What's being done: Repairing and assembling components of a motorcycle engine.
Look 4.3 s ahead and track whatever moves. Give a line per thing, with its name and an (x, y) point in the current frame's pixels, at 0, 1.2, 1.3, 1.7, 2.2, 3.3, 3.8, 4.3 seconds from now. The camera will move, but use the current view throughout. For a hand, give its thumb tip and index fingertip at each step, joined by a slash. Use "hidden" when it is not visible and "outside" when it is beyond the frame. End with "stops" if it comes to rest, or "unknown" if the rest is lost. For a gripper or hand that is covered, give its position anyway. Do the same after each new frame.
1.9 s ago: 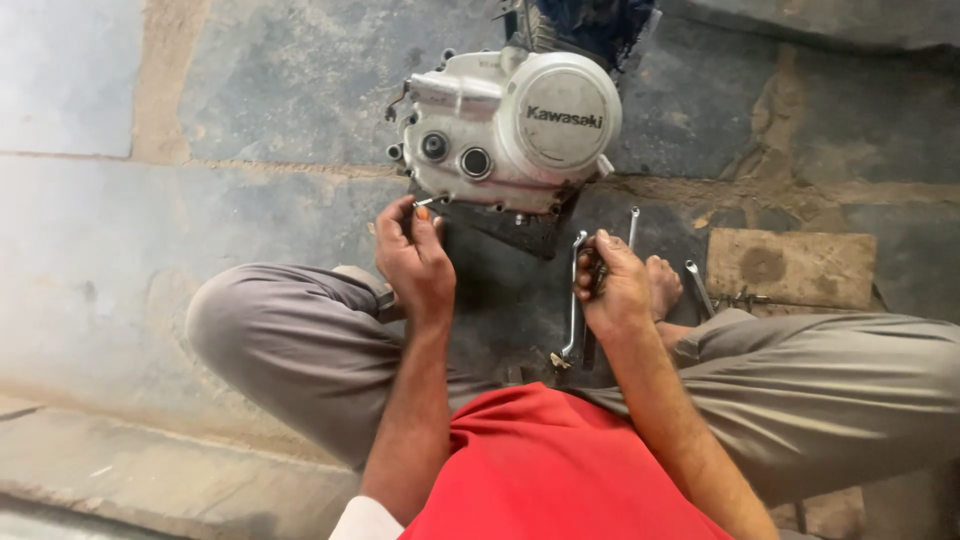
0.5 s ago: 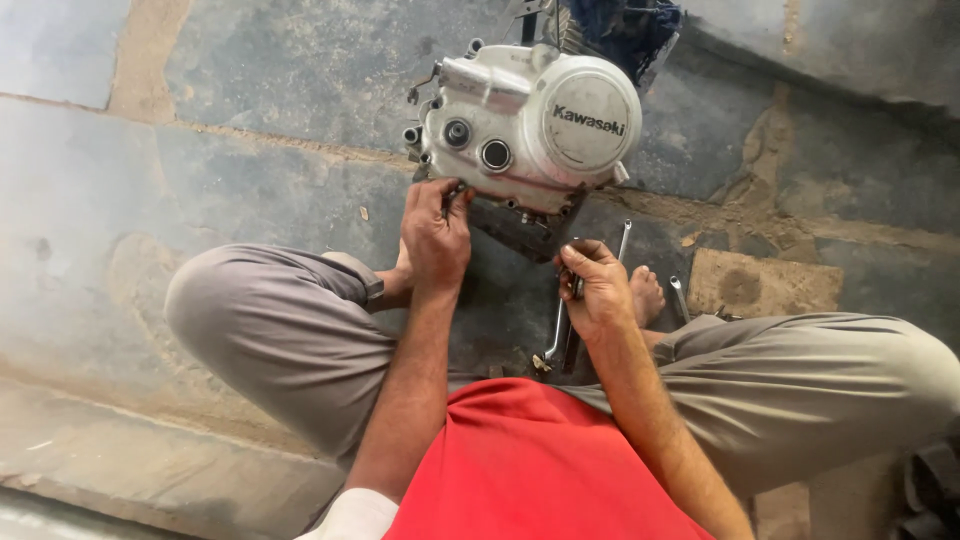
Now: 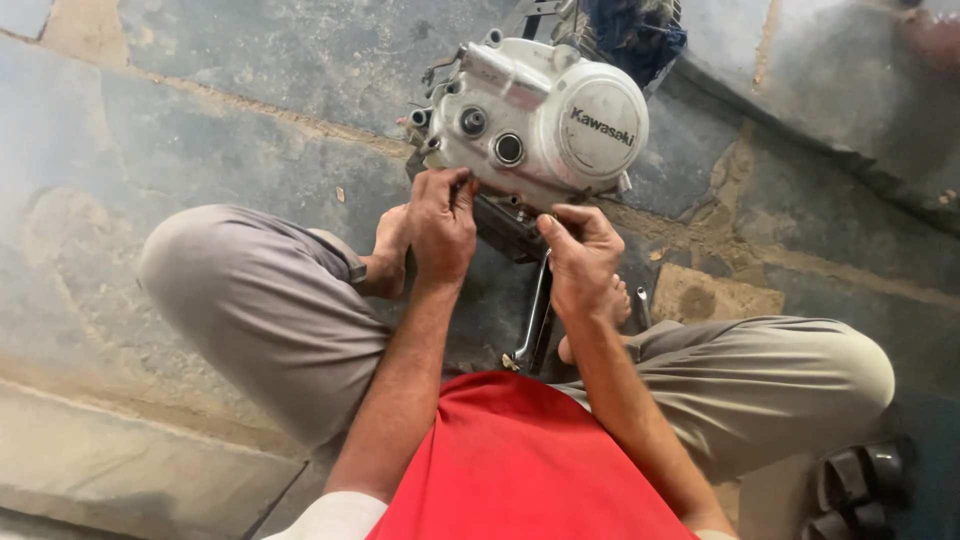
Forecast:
handful of steel bolts: hidden (590, 262) (588, 256) (578, 239) hidden hidden hidden hidden
steel cover bolt: hidden hidden hidden hidden (569, 247) (539, 216) (427, 142) (437, 137)
left hand: (475, 179)/(461, 172) (532, 211)/(512, 184) (538, 214)/(523, 188) (572, 242)/(573, 227) (574, 254)/(581, 254) (530, 222)/(540, 185) (417, 147)/(410, 126) (427, 130)/(379, 67)
right hand: (541, 219)/(552, 213) (614, 232)/(602, 223) (602, 241)/(596, 223) (590, 240)/(587, 210) (582, 238)/(607, 195) (581, 217)/(582, 198) (579, 215)/(584, 208) (551, 216)/(571, 213)

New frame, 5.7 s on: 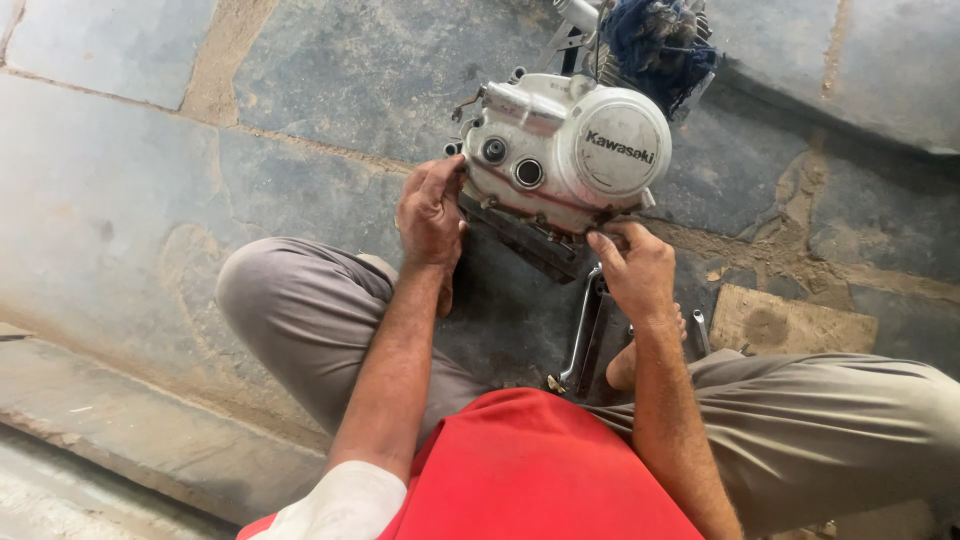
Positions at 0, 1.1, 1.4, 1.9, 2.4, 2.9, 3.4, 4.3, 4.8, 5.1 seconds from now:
steel cover bolt: (461, 165) hidden hidden hidden hidden (455, 179) (474, 173) (486, 170) (464, 179) (449, 186)
left hand: (460, 175)/(461, 161) (470, 281)/(463, 288) (474, 284)/(469, 282) (477, 277)/(471, 275) (470, 270)/(463, 268) (450, 180)/(444, 171) (483, 173)/(480, 158) (498, 173)/(487, 159) (481, 178)/(469, 165) (476, 179)/(428, 140)
right hand: (592, 235)/(608, 227) (540, 319)/(555, 311) (537, 309)/(552, 302) (541, 319)/(549, 296) (546, 323)/(552, 297) (538, 326)/(541, 296) (547, 325)/(548, 293) (548, 322)/(548, 291) (473, 182)/(471, 163) (461, 184)/(450, 171)

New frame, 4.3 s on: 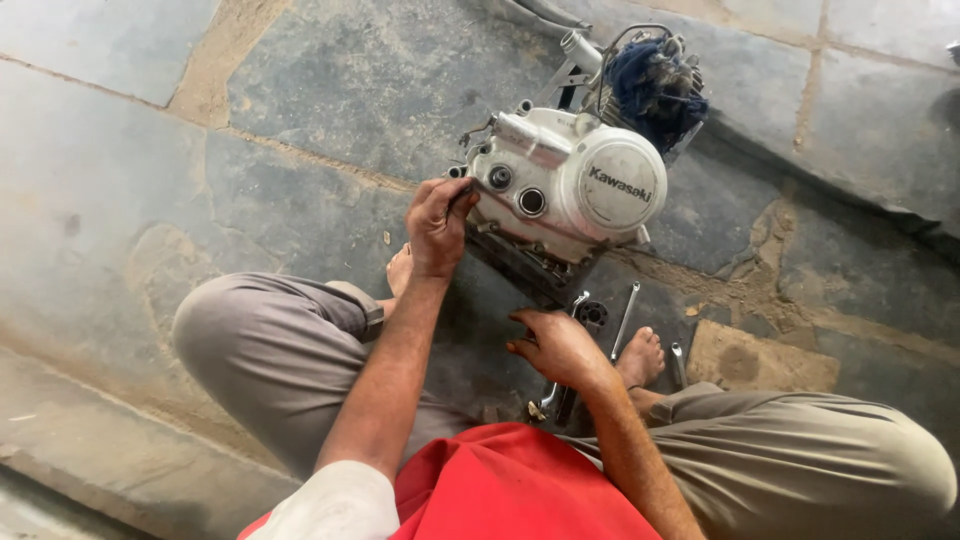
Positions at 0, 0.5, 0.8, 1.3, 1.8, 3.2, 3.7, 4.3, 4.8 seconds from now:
steel cover bolt: (463, 189) (443, 195) (428, 199) (453, 196) (448, 197) hidden hidden hidden hidden
left hand: (476, 194)/(467, 179) (460, 196)/(450, 182) (455, 196)/(412, 151) (445, 204)/(444, 191) (442, 200)/(439, 191) (447, 221)/(445, 210) (456, 214)/(455, 205) (455, 217)/(451, 212) (453, 219)/(446, 210)
right hand: (509, 345)/(512, 314) (452, 198)/(452, 179) (440, 199)/(430, 185) (459, 192)/(454, 188) (458, 189)/(454, 190) (458, 216)/(466, 210) (469, 214)/(475, 211) (457, 213)/(464, 212) (445, 213)/(454, 206)

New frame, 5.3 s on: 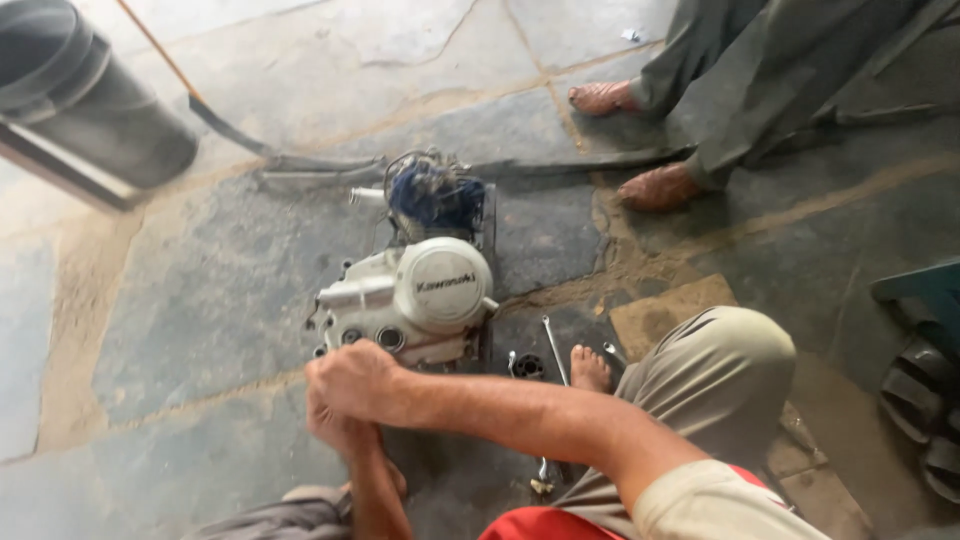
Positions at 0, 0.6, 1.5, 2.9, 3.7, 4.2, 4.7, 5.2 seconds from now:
steel cover bolt: hidden hidden hidden hidden hidden (507, 258) (499, 276) (497, 274)
left hand: (351, 377)/(357, 373) (340, 349)/(339, 348) (344, 348)/(353, 350) (287, 401)/(273, 391) (434, 286)/(397, 270) (382, 275)/(348, 268) (378, 276)/(345, 275) (375, 275)/(342, 278)
right hand: (333, 384)/(336, 375) (330, 381)/(333, 364) (331, 378)/(339, 369) (655, 411)/(658, 408) (596, 261)/(596, 259) (520, 248)/(512, 242) (510, 267)/(502, 262) (506, 267)/(498, 263)

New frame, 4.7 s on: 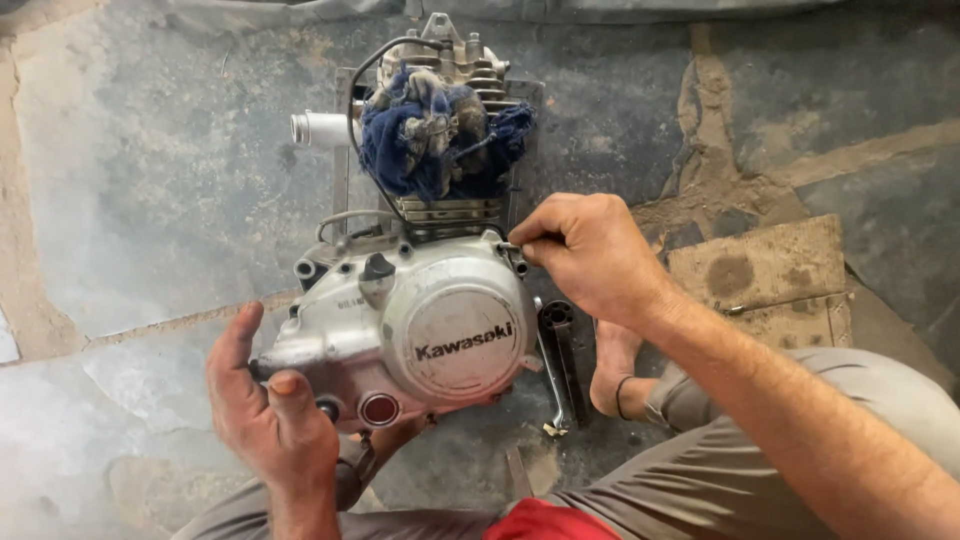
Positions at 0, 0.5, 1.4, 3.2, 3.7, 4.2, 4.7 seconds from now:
steel cover bolt: (509, 246) (507, 249) (502, 224) hidden (380, 233) stops
steel cover bolt: hidden hidden hidden hidden (692, 332) (780, 261) (396, 254)
left hand: (286, 373)/(248, 313) (281, 370)/(246, 313) (293, 390)/(264, 346) (250, 384)/(251, 332) (314, 368)/(322, 334) (275, 371)/(270, 334) (256, 379)/(248, 345)
right hand: (526, 248)/(513, 234) (520, 251)/(506, 242) (505, 268)/(487, 261) unknown

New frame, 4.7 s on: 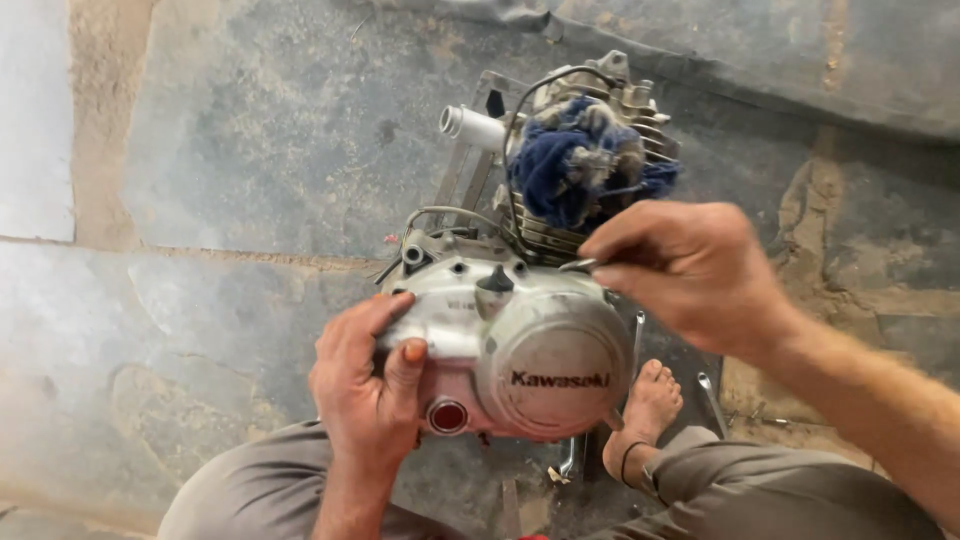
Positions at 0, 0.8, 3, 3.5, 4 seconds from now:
steel cover bolt: (578, 266) (514, 254) hidden hidden hidden
right hand: (605, 269)/(603, 251) (530, 261)/(519, 248) (693, 402)/(700, 406) (667, 406)/(676, 417) (704, 405)/(708, 401)

